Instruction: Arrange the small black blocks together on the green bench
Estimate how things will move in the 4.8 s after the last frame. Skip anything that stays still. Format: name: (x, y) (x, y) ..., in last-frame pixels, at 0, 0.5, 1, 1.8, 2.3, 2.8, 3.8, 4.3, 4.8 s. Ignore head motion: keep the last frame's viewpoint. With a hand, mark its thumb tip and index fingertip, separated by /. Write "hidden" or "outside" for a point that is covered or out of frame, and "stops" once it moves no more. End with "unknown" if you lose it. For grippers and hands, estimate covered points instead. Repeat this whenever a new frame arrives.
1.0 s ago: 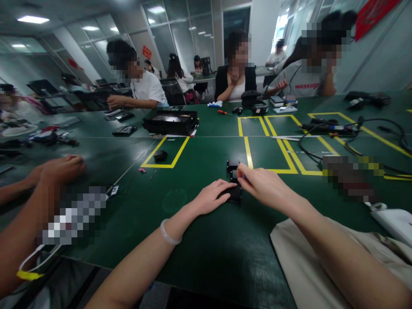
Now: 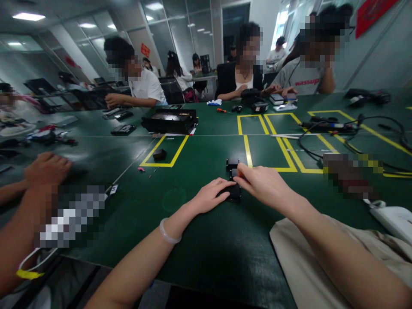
small purple-handled screwdriver: hidden hidden hidden hidden hidden hidden (250, 170) (260, 165) (255, 168)
left hand: (229, 194)/(236, 185) (229, 193)/(236, 184) (229, 194)/(235, 185) (230, 201)/(235, 184) (231, 201)/(235, 185) (241, 200)/(242, 192) (243, 194)/(240, 192) (187, 173)/(186, 172) (149, 178)/(149, 177)
right hand: (238, 178)/(241, 176) (240, 180)/(239, 178) (237, 179)/(239, 177) (238, 180)/(238, 176) (238, 178)/(241, 177) (240, 179)/(242, 179) (249, 175)/(249, 175) (249, 165)/(251, 166) (245, 168)/(247, 169)

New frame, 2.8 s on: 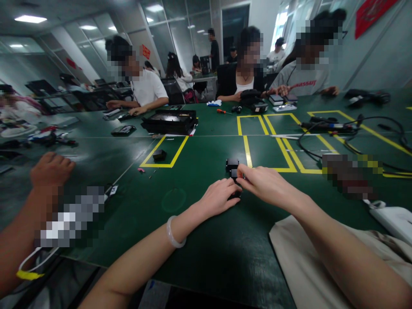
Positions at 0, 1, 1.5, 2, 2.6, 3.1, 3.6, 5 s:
small purple-handled screwdriver: hidden (249, 170) (259, 165) (254, 168) (258, 160) (245, 169) (241, 171) (240, 174)
left hand: (240, 201)/(241, 193) (242, 194)/(240, 193) (186, 173)/(185, 172) (149, 179)/(149, 177) (156, 171)/(155, 168) (210, 174)/(213, 168) (234, 198)/(237, 183) (234, 200)/(237, 187)
right hand: (239, 180)/(241, 179) (247, 175)/(248, 176) (248, 165)/(250, 166) (244, 169)/(246, 170) (246, 163)/(253, 163) (243, 166)/(246, 167) (241, 168)/(244, 169) (241, 170)/(242, 170)

